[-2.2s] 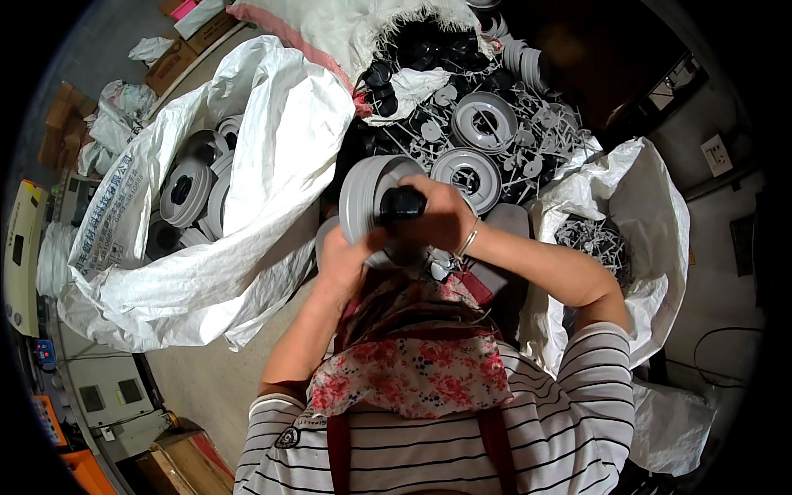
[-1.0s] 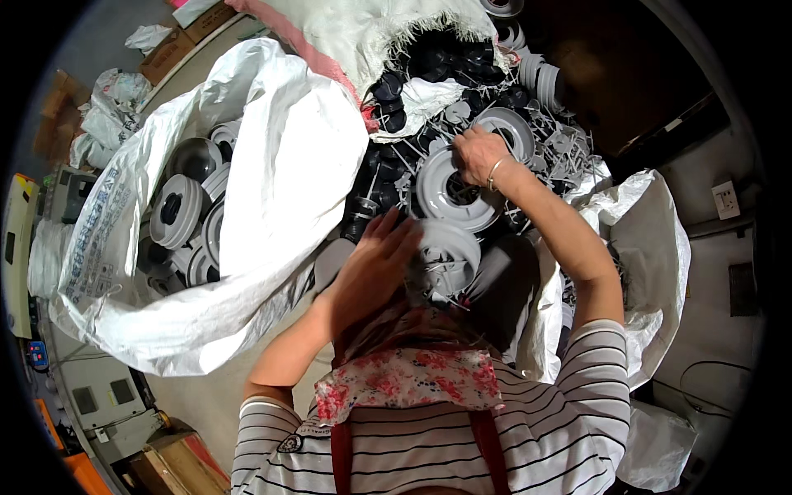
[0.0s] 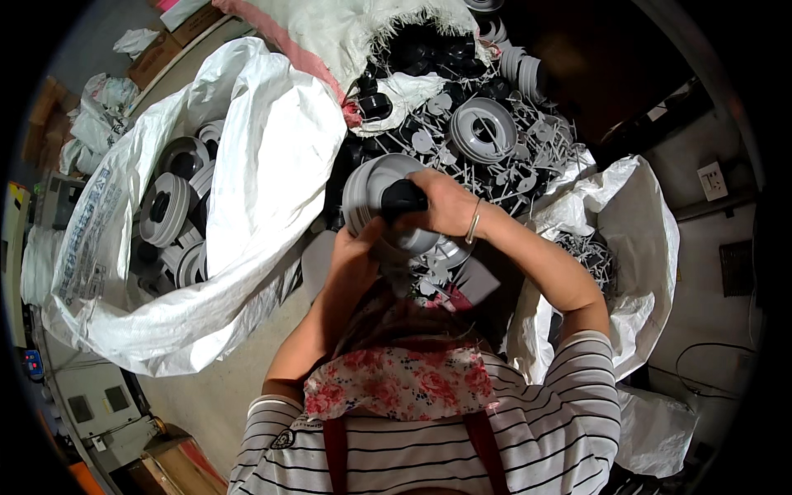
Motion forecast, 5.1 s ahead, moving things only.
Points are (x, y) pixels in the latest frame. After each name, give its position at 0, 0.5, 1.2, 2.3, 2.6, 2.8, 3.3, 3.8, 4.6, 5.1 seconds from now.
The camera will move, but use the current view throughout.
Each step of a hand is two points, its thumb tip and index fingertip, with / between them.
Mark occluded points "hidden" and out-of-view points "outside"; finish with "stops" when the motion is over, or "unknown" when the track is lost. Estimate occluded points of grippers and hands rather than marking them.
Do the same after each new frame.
gray round plastic lid: (379, 198) (379, 231) (375, 225) (157, 281) (157, 281) (157, 281) (157, 281) (157, 281) (157, 281) hidden
gray round plastic lid: (427, 247) (427, 247) (427, 247) (407, 202) (379, 203) (369, 209) (382, 200) (387, 203) (381, 208) (144, 150)
black plastic cap: (403, 200) (407, 244) (396, 239) hidden hidden hidden hidden hidden hidden hidden
black plastic cap: (375, 106) (375, 106) (375, 106) (375, 106) (372, 110) (378, 111) (403, 210) (416, 209) (404, 225) (132, 163)
left hand: (372, 217)/(385, 208) (388, 254)/(389, 246) (383, 271)/(382, 251) (389, 229)/(375, 198) (380, 229)/(371, 194) (377, 226)/(371, 202) (378, 227)/(387, 220) (402, 253)/(393, 239) (398, 265)/(391, 236) (271, 196)/(145, 160)
right hand: (406, 213)/(409, 187) (419, 266)/(390, 216) (395, 251)/(399, 225) (427, 192)/(426, 155) (397, 126)/(383, 99) (390, 115)/(394, 110) (411, 236)/(405, 183) (410, 246)/(413, 194) (408, 249)/(404, 199) (457, 157)/(461, 152)

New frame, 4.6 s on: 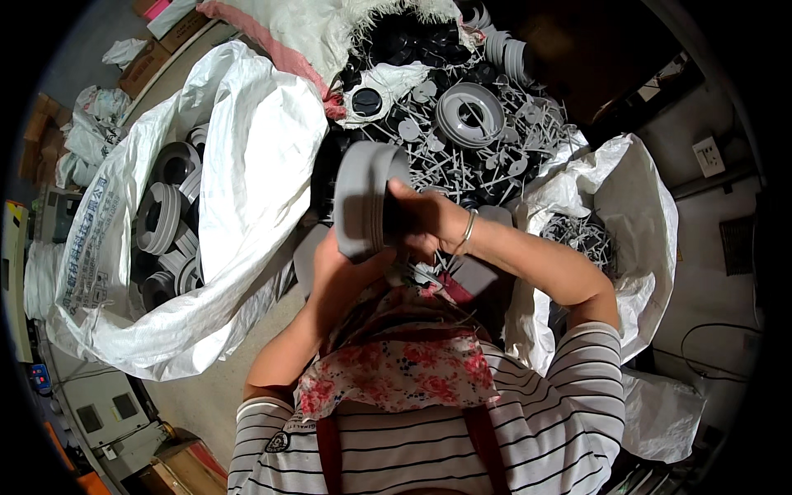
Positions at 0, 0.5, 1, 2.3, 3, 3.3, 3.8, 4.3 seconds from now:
gray round plastic lid: (369, 198) (133, 156) (161, 221) (161, 221) (161, 221) hidden hidden hidden
gray round plastic lid: (470, 115) (473, 112) (372, 176) (379, 202) (351, 195) (172, 183) (178, 257) (178, 257)
gray round plastic lid: hidden hidden hidden hidden hidden (520, 50) (502, 45) (489, 70)
black plastic cap: (392, 213) (123, 170) (175, 217) hidden hidden hidden hidden hidden
black plastic cap: (366, 101) (366, 101) (366, 101) (396, 215) (386, 194) hidden hidden hidden
left hand: (383, 251)/(375, 224) (247, 188)/(129, 164) (373, 197)/(373, 183) (366, 221)/(376, 205) (394, 246)/(360, 200) (246, 204)/(167, 197) (372, 200)/(365, 163) (403, 182)/(398, 157)
right hand: (394, 235)/(387, 185) (444, 143)/(447, 138) (396, 172)/(406, 180) (408, 230)/(393, 206) (390, 194)/(376, 201) (422, 125)/(433, 106) (488, 58)/(513, 42) (512, 88)/(519, 65)

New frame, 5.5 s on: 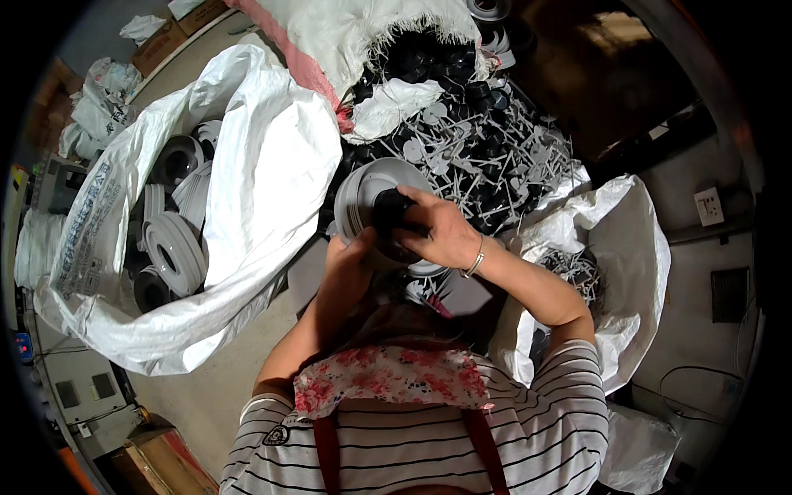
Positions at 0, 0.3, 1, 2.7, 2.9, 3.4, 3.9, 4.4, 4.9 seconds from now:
gray round plastic lid: (377, 202) (364, 227) (331, 239) (171, 242) stops
gray round plastic lid: (427, 262) (427, 262) (427, 262) (369, 237) (378, 250) (345, 231) (132, 247) stops
gray round plastic lid: hidden (552, 178) (552, 178) (552, 178) (552, 178) (552, 178) (549, 169) (412, 223) (376, 197)
black plastic cap: (392, 210) (385, 246) hidden hidden hidden hidden hidden hidden hidden
left hand: (365, 229)/(384, 215) (356, 264)/(368, 245) (337, 301)/(309, 251) (354, 265)/(372, 253) (358, 262)/(364, 260) (362, 297)/(344, 256) (343, 254)/(327, 212) (377, 225)/(392, 216) (380, 229)/(374, 209)
right hand: (403, 236)/(396, 205) (388, 268)/(379, 219) (379, 249)/(377, 250) (395, 269)/(380, 227) (400, 280)/(377, 254) (387, 247)/(379, 245) (529, 176)/(540, 165) (456, 150)/(460, 166) (451, 163)/(460, 147)

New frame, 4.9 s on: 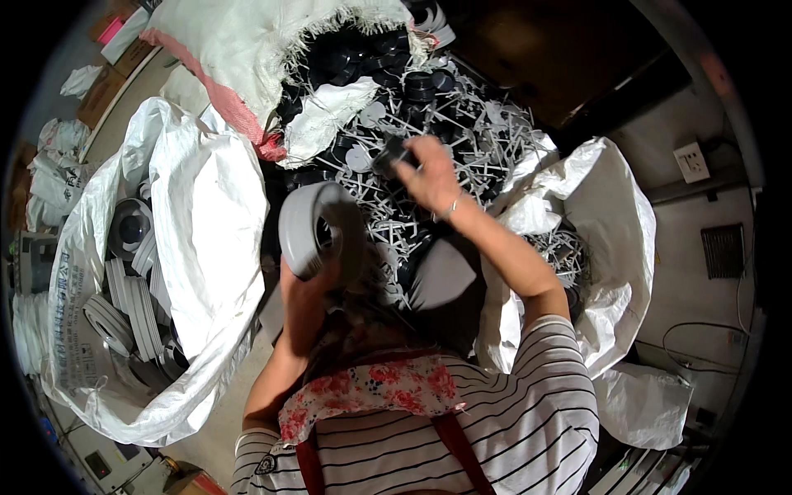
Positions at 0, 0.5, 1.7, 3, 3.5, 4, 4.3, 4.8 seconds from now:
gray round plastic lid: (319, 231) (333, 270) (87, 269) (143, 317) stops
black plastic cap: (392, 157) (357, 278) hidden hidden hidden hidden hidden hidden
bunch of gray plastic sprues: hidden hidden (510, 144) (521, 124) (604, 208) hidden hidden hidden
bunch of gray plastic sprues: hidden hidden hidden hidden hidden (499, 143) (467, 134) (465, 135)
left hand: (331, 263)/(322, 241) (331, 306)/(341, 288) (90, 309)/(52, 321) (356, 310)/(354, 289) (320, 317)/(309, 295) (292, 306)/(286, 288) (291, 306)/(287, 292) (291, 305)/(287, 295)
right hand: (399, 168)/(405, 149) (373, 297)/(346, 253) (454, 180)/(468, 170) (535, 121)/(539, 108) (616, 206)/(611, 192) (509, 179)/(535, 143) (471, 164)/(489, 110) (466, 143)/(475, 122)

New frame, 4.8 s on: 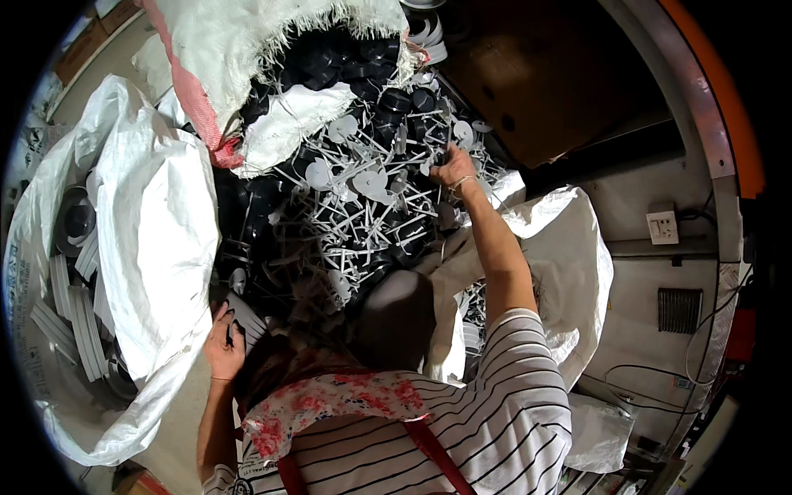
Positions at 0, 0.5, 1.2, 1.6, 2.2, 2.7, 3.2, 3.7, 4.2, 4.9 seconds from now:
bunch of gray plastic sprues: (433, 161) (509, 169) hidden hidden hidden hidden hidden hidden hidden hidden
bunch of gray plastic sprues: hidden hidden (472, 145) (474, 158) (478, 153) (478, 123) (538, 139) (493, 310) hidden hidden
bunch of gray plastic sprues: hidden hidden hidden hidden hidden hidden hidden (354, 175) (341, 139) (336, 160)
right hand: (433, 170)/(445, 149) (519, 185)/(517, 165) (476, 146)/(498, 143) (471, 152)/(486, 147) (476, 159)/(479, 147) (478, 136)/(482, 119) (539, 167)/(549, 144) (503, 272)/(526, 234) (357, 173)/(335, 148) (383, 160)/(383, 143)

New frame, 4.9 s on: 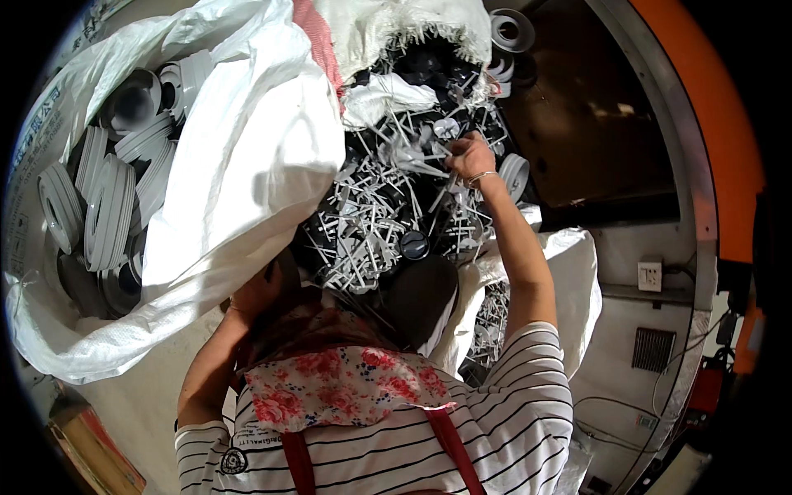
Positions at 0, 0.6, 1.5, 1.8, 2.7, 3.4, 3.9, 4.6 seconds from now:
bunch of gray plastic sprues: (418, 146) (554, 305) hidden hidden hidden hidden hidden hidden
bunch of gray plastic sprues: hidden (390, 167) (385, 158) (379, 153) (586, 288) hidden hidden hidden
bunch of gray plastic sprues: hidden hidden hidden (357, 257) (357, 257) (353, 256) (346, 243) (554, 294)
right hand: (448, 161)/(450, 148) (554, 309)/(556, 300) (366, 195)/(380, 148) (384, 178)/(390, 151) (573, 293)/(573, 283) (357, 299)/(340, 243) (356, 265)/(345, 234) (552, 302)/(560, 282)

